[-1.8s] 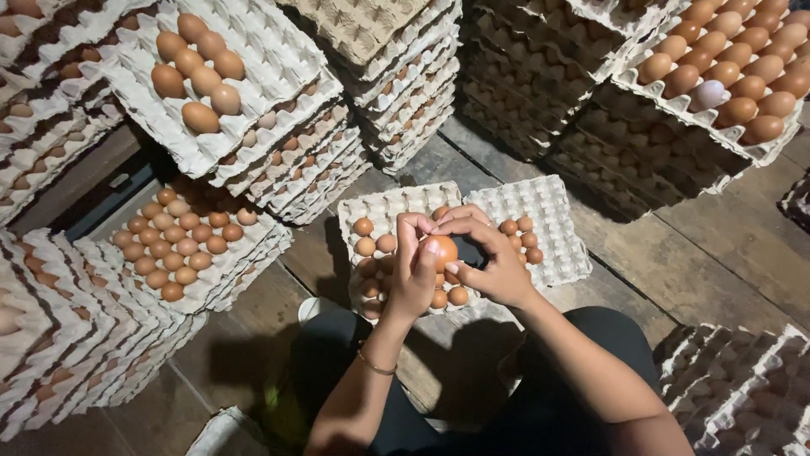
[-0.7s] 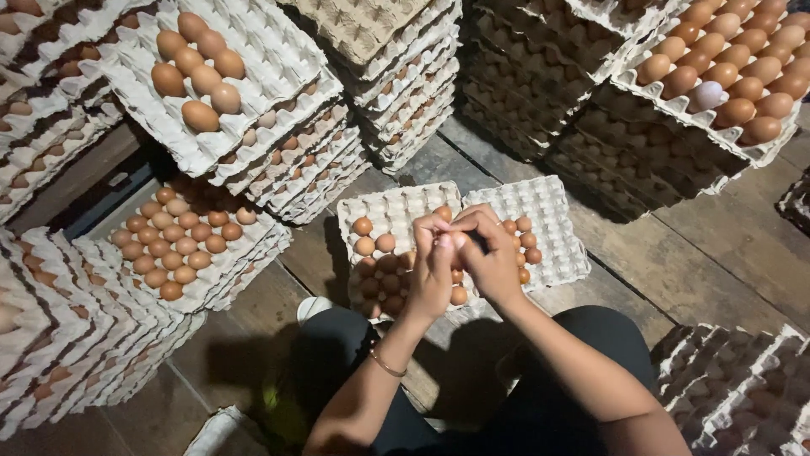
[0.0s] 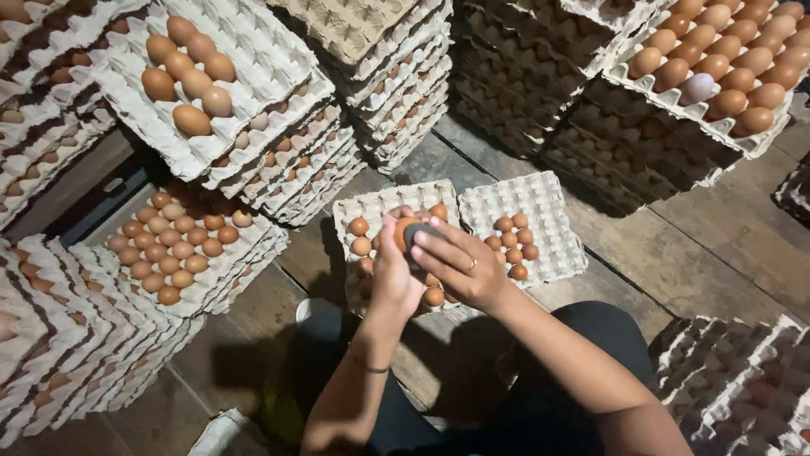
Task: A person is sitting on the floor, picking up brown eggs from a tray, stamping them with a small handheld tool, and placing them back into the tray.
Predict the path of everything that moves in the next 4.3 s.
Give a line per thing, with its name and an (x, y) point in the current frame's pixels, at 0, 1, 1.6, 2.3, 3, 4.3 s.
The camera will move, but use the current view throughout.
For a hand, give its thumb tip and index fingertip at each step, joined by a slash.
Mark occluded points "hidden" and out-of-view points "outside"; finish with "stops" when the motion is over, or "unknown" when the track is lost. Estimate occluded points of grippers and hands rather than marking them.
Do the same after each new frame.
brown egg: (408, 234) (401, 229) (408, 225) (432, 235) (444, 247) (430, 229)
dark gray scrubbing pad: (420, 236) (454, 236) (469, 220) (433, 257) (466, 219) (485, 215)
left hand: (386, 215)/(412, 217) (383, 211)/(402, 214) (385, 206)/(420, 213) (411, 212)/(437, 234) (429, 225)/(449, 218) (444, 248)/(433, 205)
right hand: (434, 265)/(410, 252) (458, 238)/(448, 232) (454, 225)/(467, 189) (418, 274)/(418, 220) (443, 201)/(450, 228) (501, 183)/(433, 194)

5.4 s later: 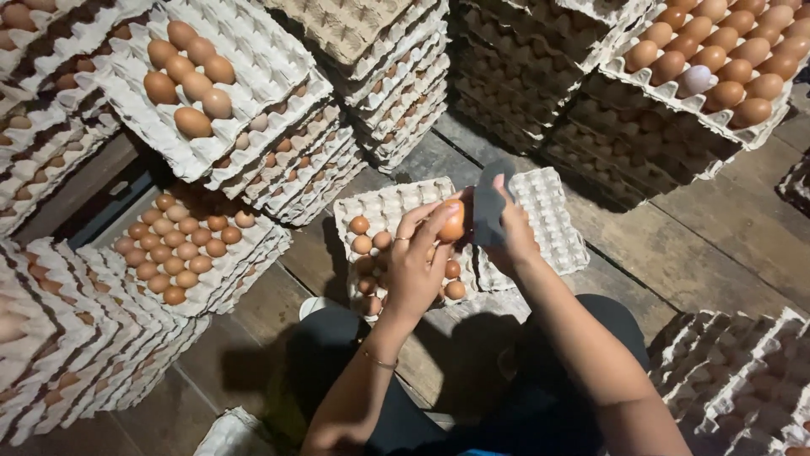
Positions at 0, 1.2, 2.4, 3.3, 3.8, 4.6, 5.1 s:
brown egg: (449, 222) (428, 245) (424, 237) (431, 243) (430, 240) (429, 236) (425, 234)
dark gray scrubbing pad: (490, 204) (445, 242) (459, 229) (458, 224) (433, 242) (460, 217) (437, 232)
left hand: (450, 237)/(455, 208) (419, 246)/(421, 234) (407, 211)/(431, 214) (431, 219)/(434, 223) (413, 216)/(414, 222) (413, 214)/(429, 219) (399, 218)/(423, 214)
right hand: (468, 170)/(472, 186) (440, 253)/(438, 211) (447, 224)/(444, 220) (440, 213)/(438, 208) (419, 236)/(424, 227) (452, 218)/(448, 215) (426, 230)/(427, 225)

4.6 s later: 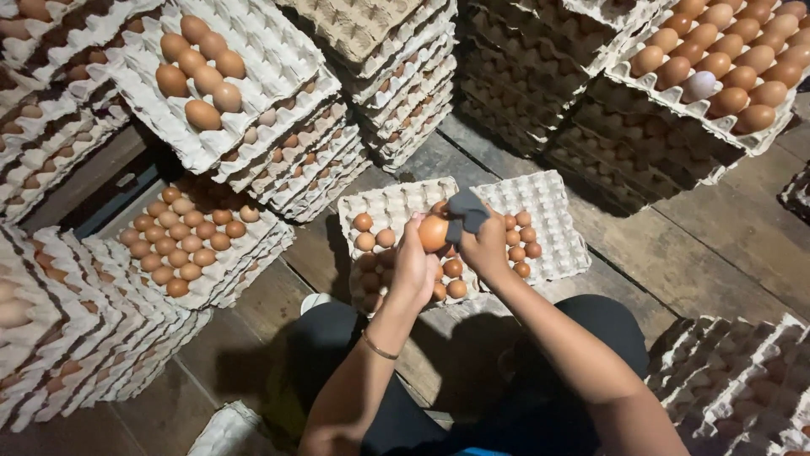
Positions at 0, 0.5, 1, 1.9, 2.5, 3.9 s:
dark gray scrubbing pad: (464, 214) (441, 229) (485, 196) (481, 202) (472, 233) (457, 225)
left hand: (417, 211)/(434, 217) (404, 214)/(428, 211) (404, 210)/(425, 206) (454, 227)/(434, 200) (471, 257)/(455, 201) (434, 251)/(433, 216)
right hand: (456, 216)/(452, 212) (431, 226)/(431, 221) (489, 163)/(453, 163) (484, 170)/(444, 176) (438, 212)/(443, 209) (429, 208)/(435, 210)

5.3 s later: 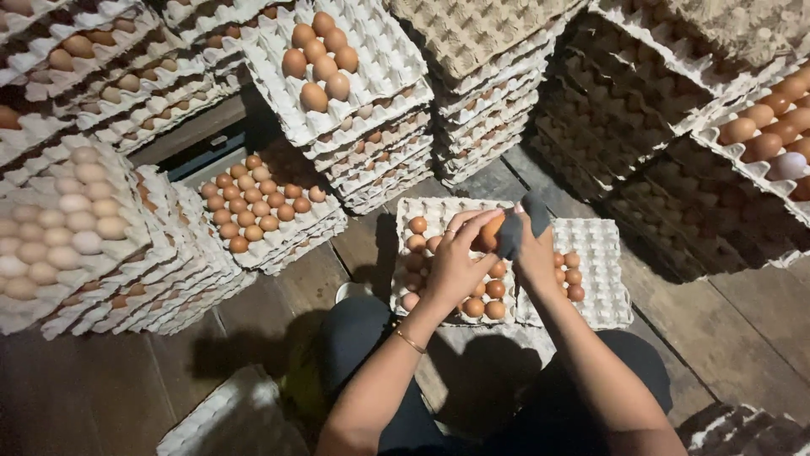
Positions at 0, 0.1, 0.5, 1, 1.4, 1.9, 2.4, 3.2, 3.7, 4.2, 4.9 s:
brown egg: (490, 231) (488, 234) (480, 234) (477, 231) (475, 229) (510, 224) hidden hidden (491, 258) (476, 243) (494, 236)
dark gray scrubbing pad: (521, 224) (517, 228) (507, 231) (490, 239) (499, 231) (538, 220) (531, 250) (536, 237) (521, 238) (527, 234) (513, 250)
left hand: (494, 254)/(501, 210) (487, 255)/(499, 214) (482, 261)/(487, 218) (473, 251)/(473, 216) (482, 254)/(465, 206) (523, 245)/(492, 204) (512, 222)/(524, 229) (501, 220)/(516, 219) (490, 228)/(499, 232) (470, 221)/(481, 226) (476, 225)/(483, 221)
right hand: (521, 203)/(515, 198) (511, 205)/(513, 199) (498, 209)/(493, 207) (474, 239)/(476, 223) (474, 214)/(490, 216) (525, 199)/(520, 209) (509, 256)/(515, 213) (528, 229)/(528, 230) (506, 229)/(510, 210) (513, 226)/(511, 225) (495, 239)/(502, 219)

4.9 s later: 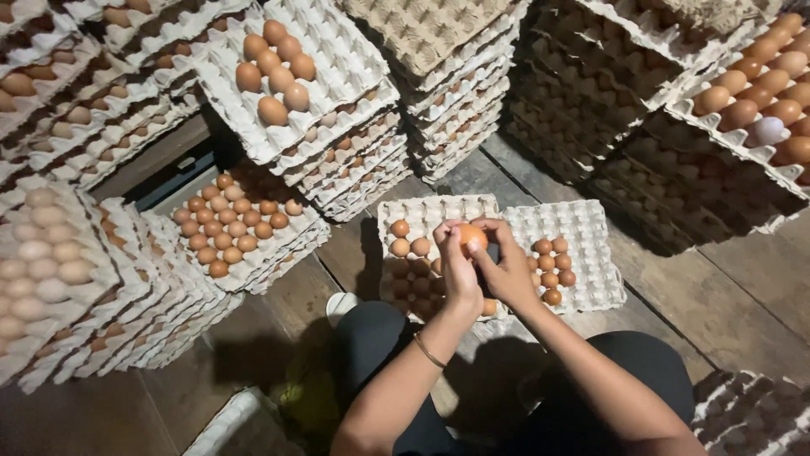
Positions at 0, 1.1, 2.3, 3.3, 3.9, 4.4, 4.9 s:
brown egg: (470, 239) (583, 264) stops
dark gray scrubbing pad: (491, 251) (572, 282) (440, 223) (385, 243) (426, 245) (468, 246) (469, 250)
light brown egg: (420, 246) (420, 246) (420, 246) (367, 230) (416, 242) (455, 252) (453, 263)
left hand: (452, 228)/(459, 222) (390, 244)/(401, 237) (364, 256)/(363, 254) (357, 240)/(351, 234) (406, 225)/(410, 230) (452, 228)/(456, 243) (448, 239)/(459, 254)
right hand: (471, 242)/(477, 220) (580, 268)/(591, 266) (433, 220)/(436, 211) (361, 255)/(356, 219) (423, 254)/(420, 229) (479, 259)/(452, 239) (458, 260)/(458, 243)

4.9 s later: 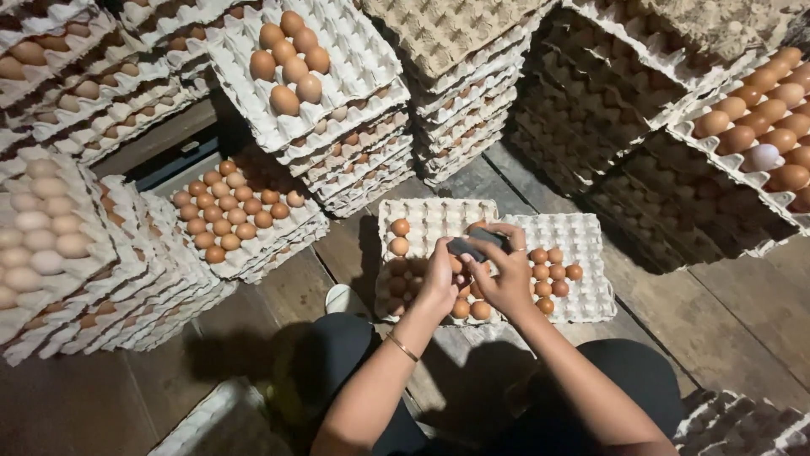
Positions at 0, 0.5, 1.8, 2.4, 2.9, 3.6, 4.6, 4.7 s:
dark gray scrubbing pad: (476, 246) (462, 240) (460, 244) (452, 244) (453, 245) (449, 254) (457, 243) (456, 243)
left hand: (453, 236)/(463, 251) (443, 235)/(452, 246) (442, 233)/(450, 248) (441, 231)/(448, 246) (444, 233)/(450, 249) (441, 229)/(453, 238) stops
right hand: (464, 255)/(465, 238) (464, 253)/(460, 241) (463, 254)/(454, 243) (466, 248)/(457, 236) (465, 251)/(458, 239) (447, 270)/(444, 256) (466, 244)/(462, 235) (464, 246)/(459, 236)

